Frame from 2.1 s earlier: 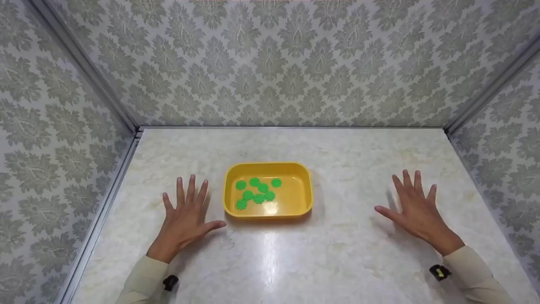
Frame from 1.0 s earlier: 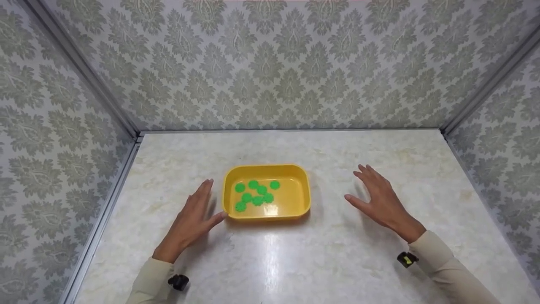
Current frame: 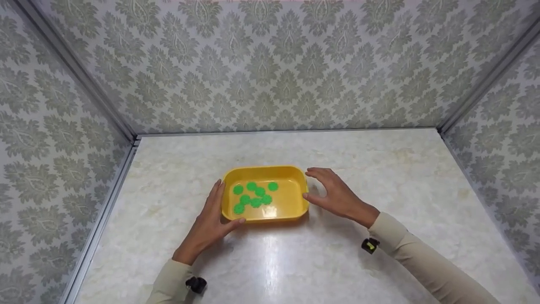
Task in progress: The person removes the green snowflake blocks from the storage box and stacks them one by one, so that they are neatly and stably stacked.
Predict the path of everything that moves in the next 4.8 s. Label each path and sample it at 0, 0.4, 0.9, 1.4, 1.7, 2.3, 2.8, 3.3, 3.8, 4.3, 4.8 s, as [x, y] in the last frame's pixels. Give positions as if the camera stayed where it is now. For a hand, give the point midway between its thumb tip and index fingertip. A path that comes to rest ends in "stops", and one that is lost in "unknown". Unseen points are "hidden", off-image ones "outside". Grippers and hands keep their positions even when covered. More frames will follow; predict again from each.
green snowflake block: [267, 200] [267, 200] [267, 200] [267, 200] [267, 200] [267, 200] [267, 200] [265, 200] [266, 197] [268, 192] [279, 191]
right hand: [299, 182] [282, 187] [270, 194] [263, 197] [263, 201] [267, 200] [267, 200] [263, 200] [263, 199] [265, 192] [275, 191]

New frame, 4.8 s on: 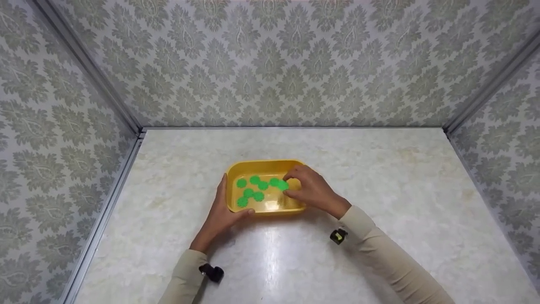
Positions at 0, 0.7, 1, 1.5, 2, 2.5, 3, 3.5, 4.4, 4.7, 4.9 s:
green snowflake block: [283, 186] [298, 181] [303, 181] [314, 181] [325, 184] [331, 188] [331, 188] [331, 188] hidden hidden hidden
right hand: [279, 187] [291, 182] [297, 181] [308, 181] [318, 184] [325, 186] [325, 187] [325, 186] [317, 177] [303, 174] [295, 175]

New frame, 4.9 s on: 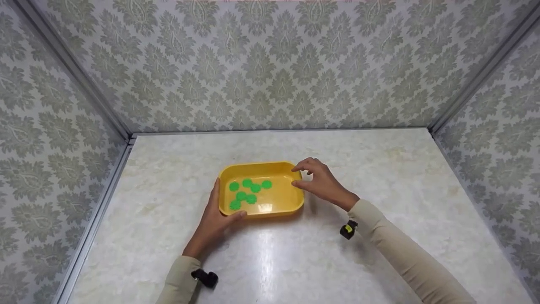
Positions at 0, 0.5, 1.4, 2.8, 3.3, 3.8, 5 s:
green snowflake block: [267, 184] [267, 184] [267, 184] [266, 186] [265, 187] [272, 188] [281, 201]
right hand: [287, 176] [270, 179] [259, 184] [261, 187] [260, 188] [266, 189] [276, 202]

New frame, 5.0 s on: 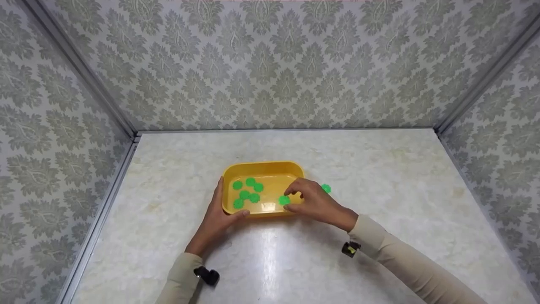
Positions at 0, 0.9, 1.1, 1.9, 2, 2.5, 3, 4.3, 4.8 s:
green snowflake block: [284, 200] [300, 194] [305, 192] [325, 186] [325, 187] [325, 187] [325, 187] [328, 186] [332, 185]
right hand: [279, 201] [295, 196] [300, 193] [318, 186] [319, 187] [321, 187] [320, 188] [323, 186] [327, 185]

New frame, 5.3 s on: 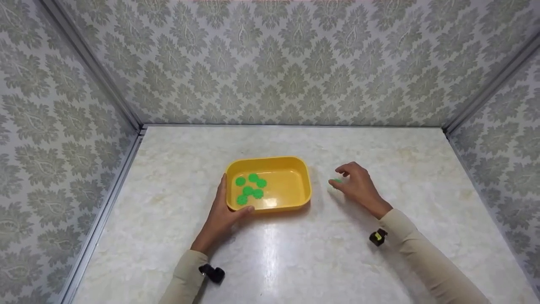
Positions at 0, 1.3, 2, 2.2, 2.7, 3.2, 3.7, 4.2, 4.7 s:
right hand: [328, 175] [288, 173] [269, 181] [264, 185] [256, 192] [255, 194] [256, 195] [259, 186] [263, 187]

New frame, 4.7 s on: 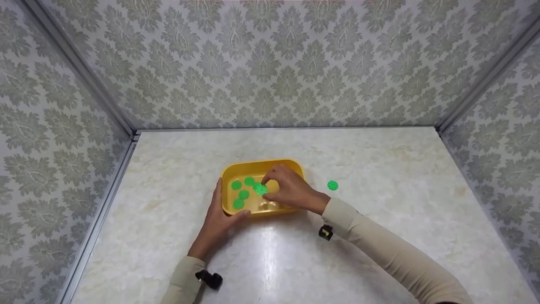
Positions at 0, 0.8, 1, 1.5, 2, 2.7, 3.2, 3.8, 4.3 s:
green snowflake block: [262, 190] [283, 185] [287, 182] [302, 176] [313, 176] [329, 179] [333, 183] stops
right hand: [258, 190] [278, 186] [283, 183] [296, 178] [307, 177] [323, 178] [327, 182] stops

